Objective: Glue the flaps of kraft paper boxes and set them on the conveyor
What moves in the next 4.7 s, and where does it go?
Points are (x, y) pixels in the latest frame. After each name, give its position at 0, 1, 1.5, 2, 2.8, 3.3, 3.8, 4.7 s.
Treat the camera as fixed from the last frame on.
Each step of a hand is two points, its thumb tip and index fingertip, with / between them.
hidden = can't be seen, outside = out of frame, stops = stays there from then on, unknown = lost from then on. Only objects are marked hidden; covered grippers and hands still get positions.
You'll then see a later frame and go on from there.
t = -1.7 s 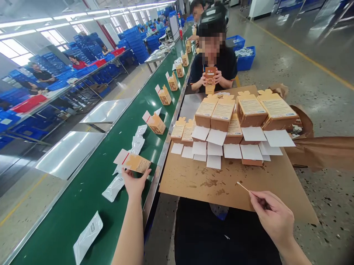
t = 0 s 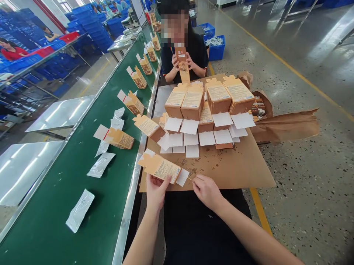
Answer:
thin wooden glue swab: (191, 180) (207, 176) (213, 173) (225, 174) (232, 146) (233, 146) (184, 182) (205, 181)
kraft paper box: (160, 168) (147, 172) (105, 174) (128, 119) stops
kraft paper box: (149, 128) (149, 128) (149, 128) (149, 133) (170, 162) (172, 170) (168, 161) (177, 174)
left hand: (169, 174)/(158, 167) (159, 173)/(148, 165) (123, 180)/(97, 184) (146, 132)/(149, 135) (170, 171)/(166, 162) (175, 180)/(166, 168) (171, 172)/(162, 163) (178, 181)/(169, 171)
right hand: (194, 180)/(195, 191) (212, 178)/(210, 185) (217, 175)/(217, 183) (229, 176)/(228, 182) (236, 148)/(235, 152) (237, 147)/(236, 151) (190, 183)/(188, 192) (211, 184)/(208, 192)

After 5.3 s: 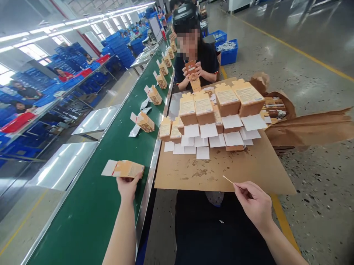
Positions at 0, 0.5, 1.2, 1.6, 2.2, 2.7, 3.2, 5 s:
thin wooden glue swab: (229, 180) (226, 178) (253, 179) (256, 164) (244, 148) (198, 185) (217, 177) (251, 167)
kraft paper box: (128, 169) (129, 156) (141, 136) stops
kraft paper box: (165, 128) (165, 128) (161, 131) (145, 160) (181, 163) (184, 164) (190, 171) (146, 117)
kraft paper box: (176, 130) (176, 130) hidden hidden hidden hidden hidden (163, 130)
left hand: (140, 170)/(124, 171) (143, 159)/(126, 160) (164, 134)/(162, 136) (148, 164)/(145, 158) (183, 171)/(176, 163) (187, 171)/(178, 164) (194, 178)/(180, 169) (165, 131)/(163, 134)
right hand: (235, 184)/(234, 191) (232, 182)/(231, 189) (260, 184)/(257, 191) (261, 167)/(257, 173) (249, 153)/(247, 158) (203, 187)/(202, 197) (223, 181)/(218, 187) (258, 171)/(254, 176)

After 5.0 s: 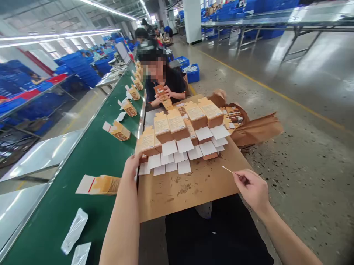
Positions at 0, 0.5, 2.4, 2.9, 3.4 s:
thin wooden glue swab: (228, 170) (218, 153) (211, 186) (222, 178) (238, 174)
kraft paper box: (141, 151) (144, 190) (123, 204) (102, 199) (102, 199)
left hand: (144, 150)/(142, 154) (144, 198)/(139, 187) (143, 196)/(118, 202) (117, 211)/(88, 225) (148, 143)/(148, 146)
right hand: (234, 172)/(232, 178) (220, 155)/(219, 160) (217, 188)/(216, 196) (226, 180)/(226, 187) (242, 176)/(240, 182)

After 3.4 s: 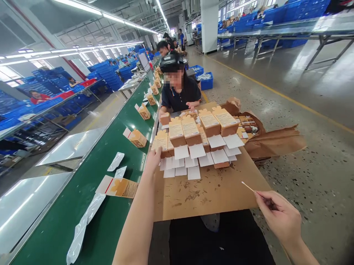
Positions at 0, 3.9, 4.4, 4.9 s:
thin wooden glue swab: (249, 188) (227, 162) (242, 176) (197, 211)
kraft paper box: (159, 144) (130, 163) stops
kraft paper box: hidden (146, 167) (159, 203) (168, 195)
left hand: (160, 145)/(159, 149) (146, 167)/(142, 167) (162, 206)/(158, 198) (177, 198)/(165, 192)
right hand: (254, 190)/(252, 196) (230, 163)/(230, 170) (247, 181)/(244, 186) (201, 211)/(201, 223)

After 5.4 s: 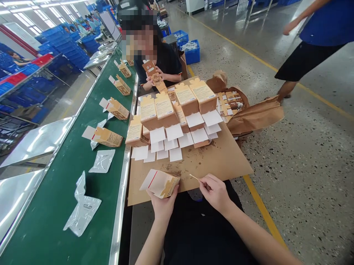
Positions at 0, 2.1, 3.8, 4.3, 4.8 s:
thin wooden glue swab: (195, 177) (222, 147) (196, 179) (203, 175) (217, 164)
kraft paper box: (134, 131) (96, 170) (162, 180) (129, 186) (51, 180)
right hand: (201, 180)/(200, 188) (228, 149)/(226, 155) (202, 180)/(200, 189) (210, 179)/(208, 185) (222, 168)/(221, 173)

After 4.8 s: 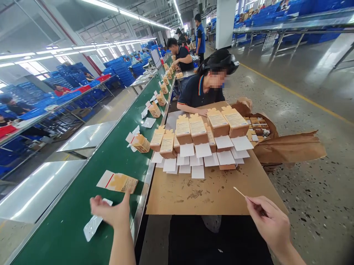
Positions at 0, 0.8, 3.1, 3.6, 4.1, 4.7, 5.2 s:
thin wooden glue swab: (241, 193) (239, 170) (222, 194) (254, 192) (240, 172) (245, 173) (193, 208)
kraft paper box: (158, 138) (142, 147) hidden (130, 168) stops
kraft paper box: hidden hidden (160, 146) (160, 146) (148, 154) (154, 189) (164, 186)
left hand: (131, 188)/(95, 195) (142, 153)/(138, 155) unknown
right hand: (248, 199)/(246, 206) (245, 172)/(243, 178) (229, 199)/(228, 206) (259, 198)/(259, 204) (246, 175)/(246, 182) (251, 177)/(249, 183) (196, 208)/(195, 219)

